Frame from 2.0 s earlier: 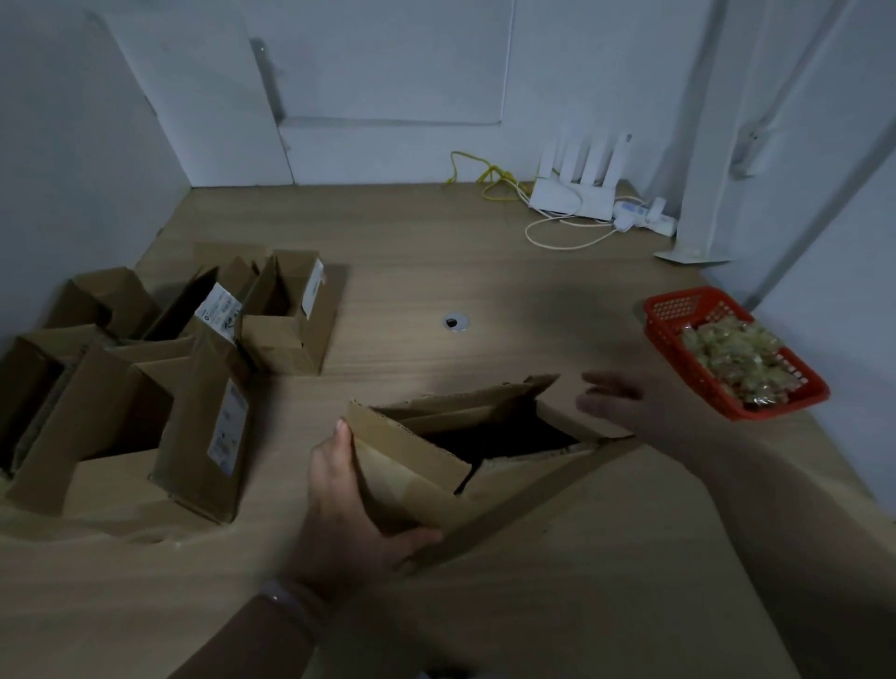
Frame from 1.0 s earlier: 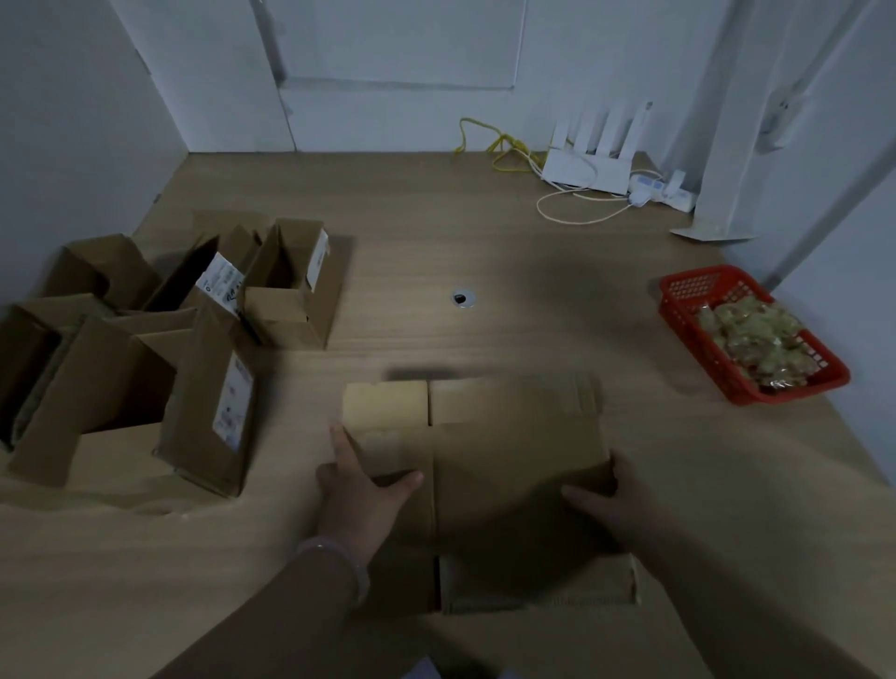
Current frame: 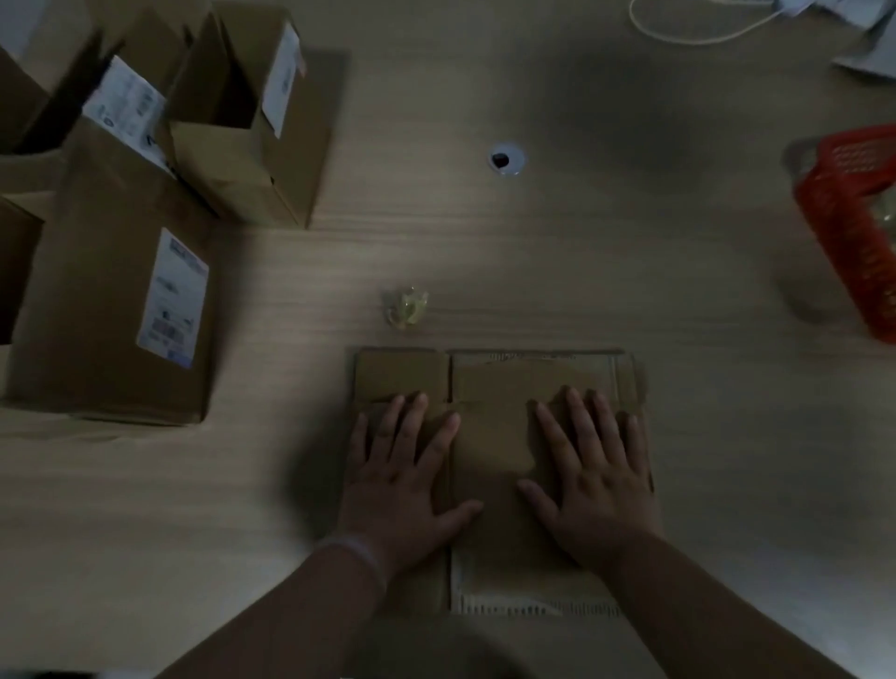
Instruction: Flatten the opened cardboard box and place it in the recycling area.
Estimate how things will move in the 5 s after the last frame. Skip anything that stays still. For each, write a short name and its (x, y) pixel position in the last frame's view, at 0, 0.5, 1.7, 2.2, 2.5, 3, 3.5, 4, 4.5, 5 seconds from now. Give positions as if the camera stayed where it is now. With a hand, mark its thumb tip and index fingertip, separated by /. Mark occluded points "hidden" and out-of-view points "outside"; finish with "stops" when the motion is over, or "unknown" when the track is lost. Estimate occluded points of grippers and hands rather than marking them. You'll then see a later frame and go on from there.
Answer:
plain brown cardboard box: (497, 483) (492, 470) (500, 482) (528, 534) (660, 662) outside hidden hidden hidden hidden
left hand: (475, 503)/(451, 419) (469, 526)/(458, 432) (383, 491)/(330, 438) (392, 504)/(358, 458) (469, 514)/(447, 463) outside unknown
right hand: (521, 480)/(544, 405) (527, 506)/(549, 424) (620, 489)/(654, 447) (655, 531)/(681, 513) outside outside unknown

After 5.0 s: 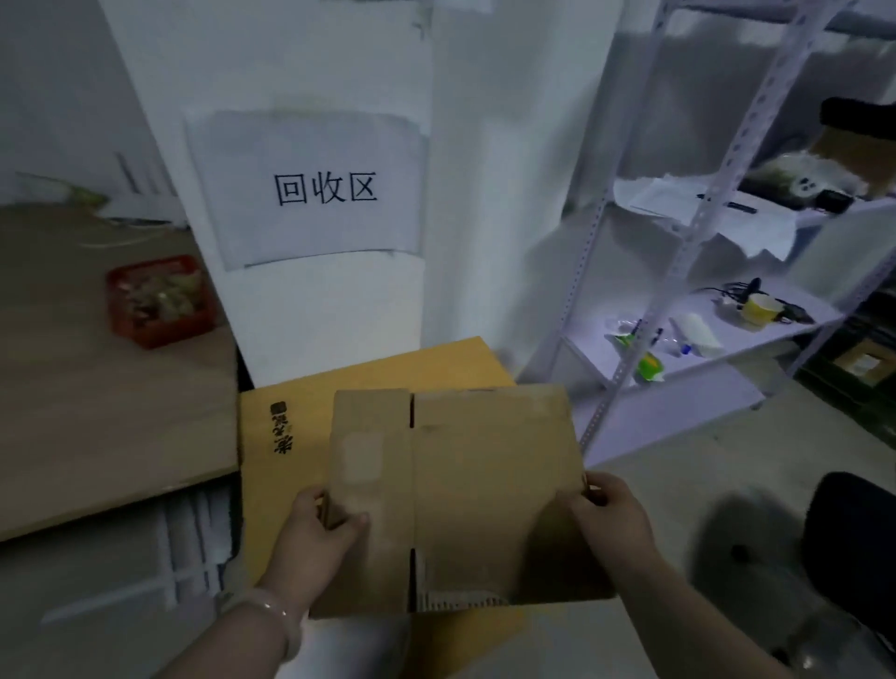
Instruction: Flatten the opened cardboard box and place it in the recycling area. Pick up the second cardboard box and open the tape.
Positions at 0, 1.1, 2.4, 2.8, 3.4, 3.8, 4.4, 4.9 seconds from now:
plain brown cardboard box: (459, 497) (411, 464) (251, 560) hidden hidden hidden hidden hidden
left hand: (364, 511)/(331, 485) (346, 511)/(303, 510) outside unknown
right hand: (566, 487)/(578, 473) (479, 458)/(495, 452) outside outside outside outside outside outside

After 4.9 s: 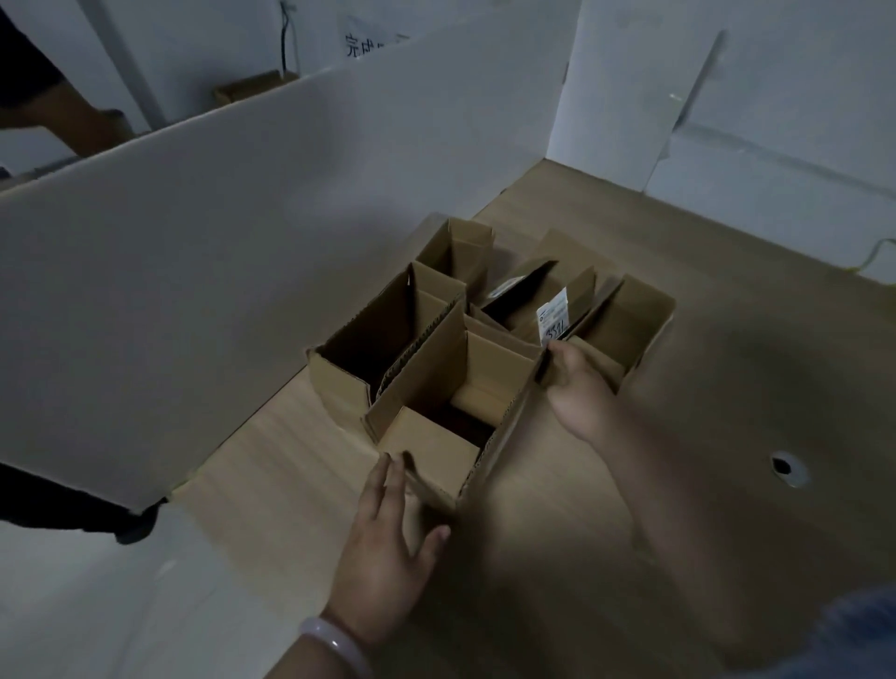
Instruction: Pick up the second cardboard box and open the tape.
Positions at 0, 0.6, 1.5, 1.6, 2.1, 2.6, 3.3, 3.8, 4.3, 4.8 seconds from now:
brown cardboard box with white and blue label: (459, 406) (481, 469) (822, 626) (866, 654) outside outside outside outside outside outside
left hand: (446, 522)/(392, 446) (438, 558)/(420, 494) outside/(686, 565) outside/(736, 605) outside outside/(783, 636) outside/(764, 676) outside outside outside/(744, 677)
right hand: (548, 387)/(539, 343) (587, 558)/(575, 524) outside outside outside outside outside outside outside outside

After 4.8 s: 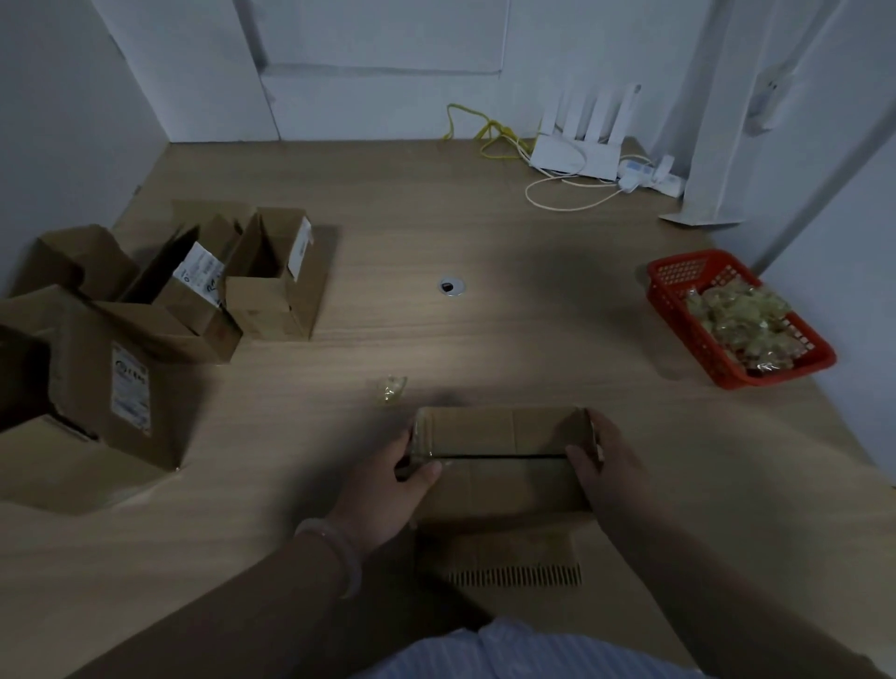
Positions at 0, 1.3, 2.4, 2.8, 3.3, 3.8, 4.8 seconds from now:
clear packing tape strip: hidden hidden hidden hidden (416, 467) (409, 450) (410, 459)
left hand: (437, 463)/(422, 418) (413, 512)/(397, 525) (401, 476)/(402, 474) (410, 460)/(415, 457) (416, 479)/(409, 466) (394, 442)/(394, 448) (405, 417)/(414, 404)
right hand: (566, 449)/(584, 412) (461, 501)/(459, 438) (460, 503)/(459, 437) (460, 502)/(458, 435) (460, 503)/(458, 434) (458, 500)/(460, 434) (465, 457)/(455, 433)

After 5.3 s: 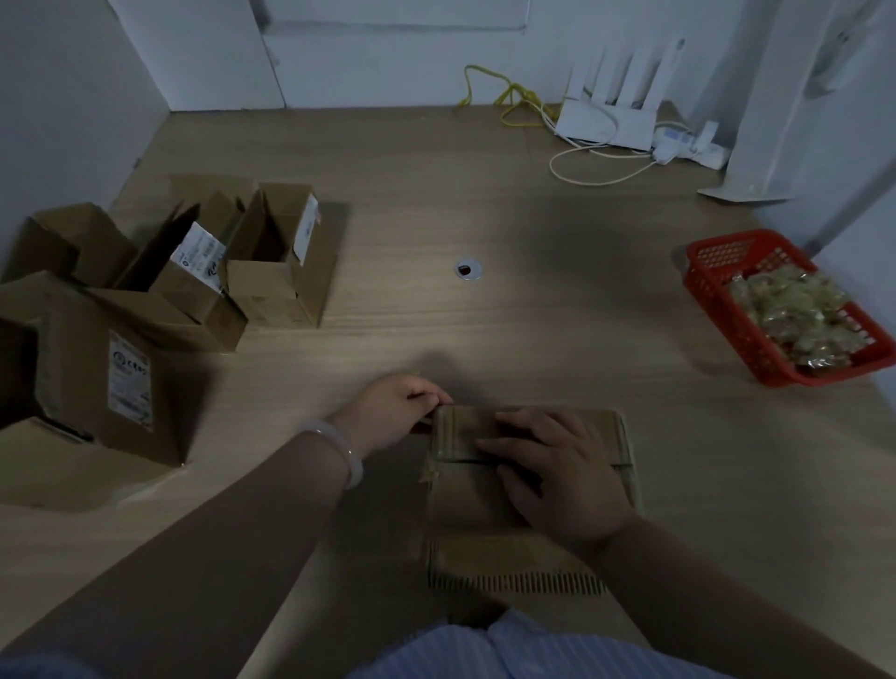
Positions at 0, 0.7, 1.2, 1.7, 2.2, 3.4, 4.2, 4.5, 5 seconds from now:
clear packing tape strip: (428, 473) (428, 473) (425, 440) (428, 455) (428, 459) (428, 467) (435, 471) (456, 449) (482, 453)
left hand: (434, 398)/(451, 405) (439, 397)/(445, 408) (404, 405)/(415, 420) (430, 427)/(420, 407) (433, 434)/(435, 415) (422, 452)/(416, 450) (430, 457)/(429, 467) (455, 426)/(452, 436) (473, 462)/(480, 439)

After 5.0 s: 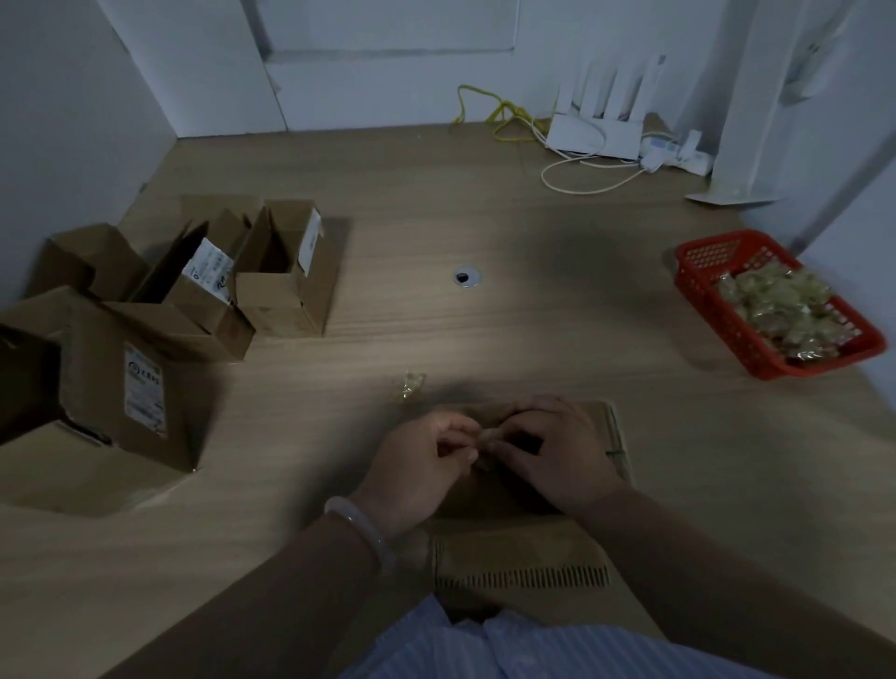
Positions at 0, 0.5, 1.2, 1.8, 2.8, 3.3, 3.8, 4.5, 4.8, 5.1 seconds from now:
brown cardboard box with white and blue label: (524, 491) (523, 490) (524, 493) (526, 495) (532, 490) (534, 492) (543, 491) (533, 484) (538, 480) (542, 478)
clear packing tape strip: (482, 442) (557, 421) (542, 449) (575, 446) (614, 440) (625, 446) (604, 457) stops
left hand: (474, 453)/(480, 430) (496, 466)/(488, 416) (508, 474)/(498, 420) (517, 474)/(506, 419) (512, 478)/(517, 438) (511, 478)/(516, 441) (521, 474)/(519, 439) (557, 474)/(553, 420) stops
right hand: (488, 449)/(495, 437) (562, 410)/(570, 406) (539, 459)/(553, 443) (573, 460)/(579, 458) (613, 461)/(619, 458) (615, 448)/(638, 459) (607, 467)/(610, 463) (610, 401)/(601, 408) (619, 408)/(620, 413) (638, 422)/(637, 426)

